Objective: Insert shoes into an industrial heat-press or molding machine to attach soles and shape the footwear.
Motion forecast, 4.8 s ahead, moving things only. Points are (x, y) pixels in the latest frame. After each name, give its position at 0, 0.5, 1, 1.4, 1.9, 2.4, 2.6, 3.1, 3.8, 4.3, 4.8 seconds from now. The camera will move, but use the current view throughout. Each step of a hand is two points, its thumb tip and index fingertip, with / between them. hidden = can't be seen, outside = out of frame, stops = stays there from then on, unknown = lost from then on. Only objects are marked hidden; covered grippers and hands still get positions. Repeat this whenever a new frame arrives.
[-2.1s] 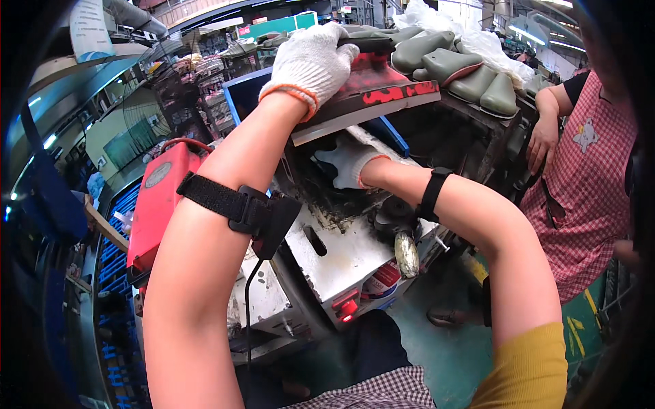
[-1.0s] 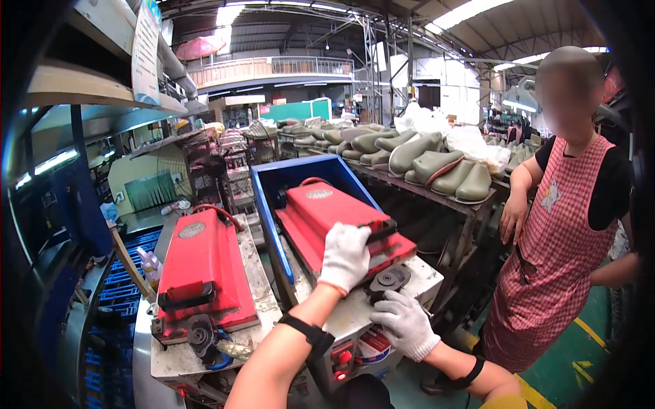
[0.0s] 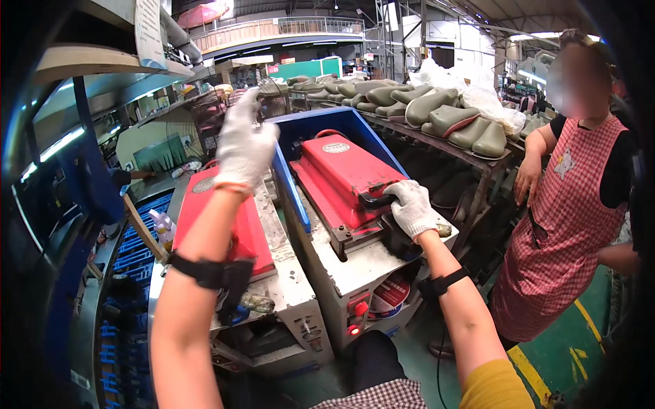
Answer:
foil-wrapped locking lever: (254, 302) (254, 302) (254, 302) (254, 302) (254, 302) (254, 302) (252, 301) (248, 300) (244, 293) stops
left hand: (267, 122)/(254, 93) (238, 249)/(220, 252) (243, 246)/(226, 252) (243, 241)/(225, 247) (240, 240)/(222, 247) (239, 242)/(220, 247) (240, 241)/(226, 243) (238, 251)/(232, 258) (235, 243)/(225, 249) (240, 241)/(226, 245) (241, 245)/(227, 247)
right hand: (395, 201)/(389, 194) (393, 198)/(391, 193) (395, 202)/(394, 195) (396, 197)/(395, 192) (401, 197)/(397, 191) (289, 164)/(294, 123) (239, 282)/(227, 245) (239, 297)/(234, 244) (238, 296)/(250, 288) stops

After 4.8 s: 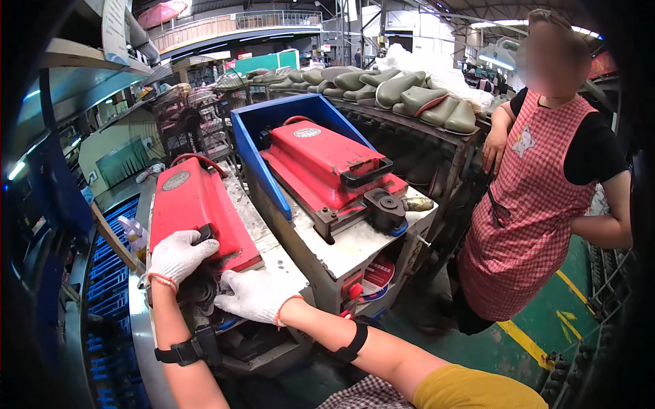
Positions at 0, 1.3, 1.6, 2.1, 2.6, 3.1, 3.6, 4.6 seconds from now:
red press lid with black handle: (192, 210) (192, 210) (192, 210) (192, 210) (192, 210) (193, 214) (174, 137) (152, 158)
foil-wrapped locking lever: (227, 297) (224, 293) (225, 292) (228, 293) (232, 293) (204, 324) (193, 330) (193, 330)
black shoe on a last: hidden hidden hidden hidden hidden hidden (181, 227) (117, 319)
left hand: (215, 246)/(201, 251) (209, 244)/(197, 252) (211, 242)/(197, 251) (217, 242)/(203, 245) (214, 243)/(201, 250) (204, 238)/(191, 232) (154, 147)/(142, 113) (100, 334)/(107, 310)
right hand: (220, 299)/(233, 289) (217, 297)/(228, 286) (220, 298)/(233, 288) (222, 298)/(235, 286) (226, 293)/(222, 274) (214, 363)/(191, 331) (173, 246)/(187, 212) (157, 313)/(145, 277)

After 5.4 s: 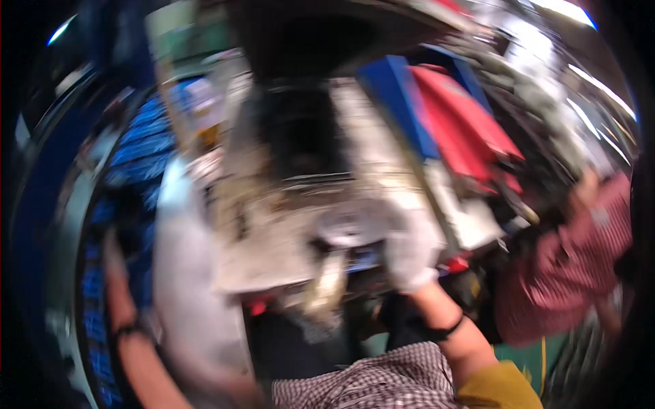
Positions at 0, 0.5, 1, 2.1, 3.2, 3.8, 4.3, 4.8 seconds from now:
red press lid with black handle: (338, 31) (338, 31) (338, 31) hidden (326, 117) (337, 110) stops
foil-wrapped locking lever: (331, 271) (331, 271) (331, 271) (331, 271) (327, 276) (405, 245) stops
right hand: (387, 232)/(392, 208) (372, 234)/(382, 200) (371, 230)/(372, 209) (273, 140)/(287, 119) (314, 278)/(278, 280) (463, 241)/(445, 221) (518, 196)/(514, 202) (519, 194)/(514, 202)

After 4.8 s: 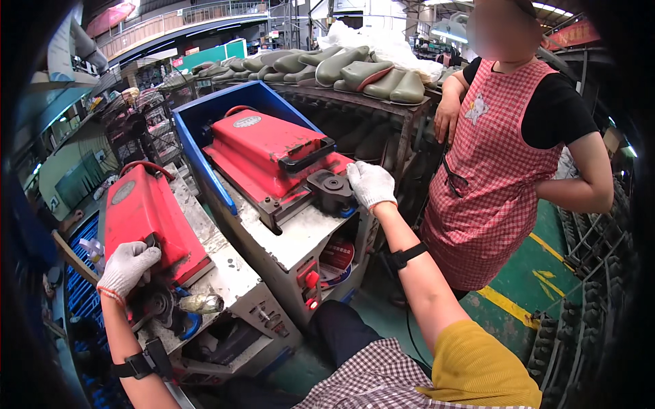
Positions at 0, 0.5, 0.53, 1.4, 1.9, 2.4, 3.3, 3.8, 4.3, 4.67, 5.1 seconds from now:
foil-wrapped locking lever: (355, 182) (357, 181) (357, 181) (357, 180) (363, 181) (355, 182) (355, 181) (355, 181) (356, 182) (360, 182) (340, 203)
left hand: (156, 250)/(150, 267) (156, 253)/(150, 267) (156, 253)/(150, 267) (157, 250)/(151, 265) (164, 255)/(159, 268) (158, 257)/(151, 269) (157, 256)/(150, 267) (157, 255)/(151, 267) (160, 258)/(151, 270) (156, 219)/(154, 219) (284, 215)/(278, 183)
right hand: (350, 166)/(356, 173) (351, 166)/(357, 173) (351, 166)/(357, 173) (351, 164)/(357, 172) (355, 165)/(362, 172) (350, 166)/(357, 173) (350, 165)/(356, 172) (350, 165)/(356, 172) (349, 167)/(354, 175) (353, 166)/(359, 172) (341, 216)/(340, 205)

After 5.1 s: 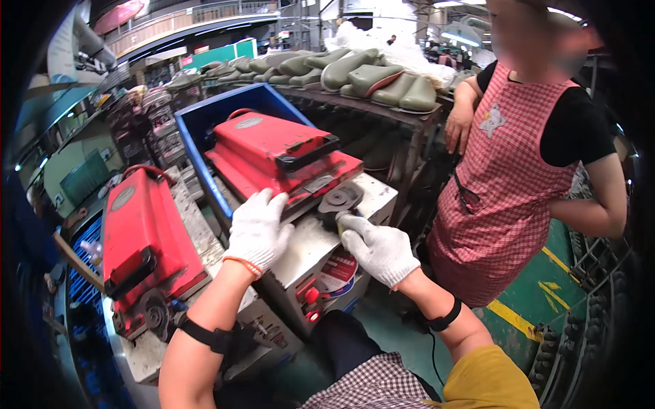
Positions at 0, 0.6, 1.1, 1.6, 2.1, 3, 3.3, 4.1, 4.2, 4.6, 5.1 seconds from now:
red press lid with black handle: (271, 151) (280, 70) (265, 84) stops
black shoe on a last: hidden (269, 162) (284, 167) (111, 345) (109, 404) hidden hidden hidden hidden hidden hidden
black shoe on a last: hidden hidden hidden hidden hidden hidden hidden hidden hidden (102, 386) (280, 164)
left hand: (287, 229)/(282, 195) (240, 83)/(233, 47) (218, 141)/(214, 131) (150, 376)/(123, 360) (103, 405)/(107, 402) (98, 336)/(91, 335) (105, 337)/(95, 332) (113, 359)/(100, 348) (115, 365)/(101, 349) outside/(131, 360) (191, 146)/(161, 107)
right hand: (347, 234)/(346, 220) (276, 190)/(281, 155) (294, 140)/(285, 161) (164, 383)/(136, 318) (186, 330)/(160, 312) (182, 334)/(172, 315) (180, 339)/(162, 313) (179, 338)/(162, 313) (180, 337)/(163, 314) (185, 401)/(145, 339) (285, 163)/(286, 137)

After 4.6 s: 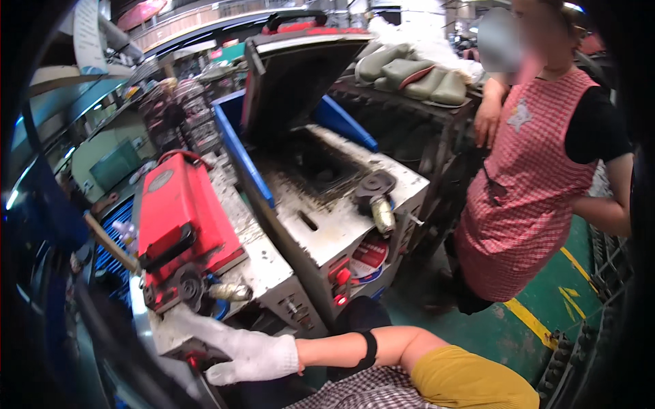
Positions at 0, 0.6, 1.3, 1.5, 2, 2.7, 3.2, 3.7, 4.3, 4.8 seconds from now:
red press lid with black handle: (299, 77) (299, 77) (307, 69) (324, 79) (312, 140) (301, 139) (307, 143) stops
foil-wrapped locking lever: (381, 208) (381, 208) (381, 208) (381, 208) (388, 204) (414, 181) stops
black shoe on a last: (128, 353) (322, 149) (317, 149) (321, 151) hidden hidden hidden hidden hidden hidden
left hand: (177, 383)/(163, 329) (243, 127)/(210, 93) (308, 30)/(304, 27) (325, 47)/(316, 38) (364, 156)/(354, 156) (352, 175)/(352, 156) (199, 245)/(187, 251) (204, 242)/(192, 249) stops
right hand: (213, 370)/(181, 308) (327, 148)/(327, 124) (322, 168)/(322, 150) (346, 180)/(339, 167) (379, 236)/(368, 222) (355, 152)/(348, 145) (347, 146)/(353, 151) stops

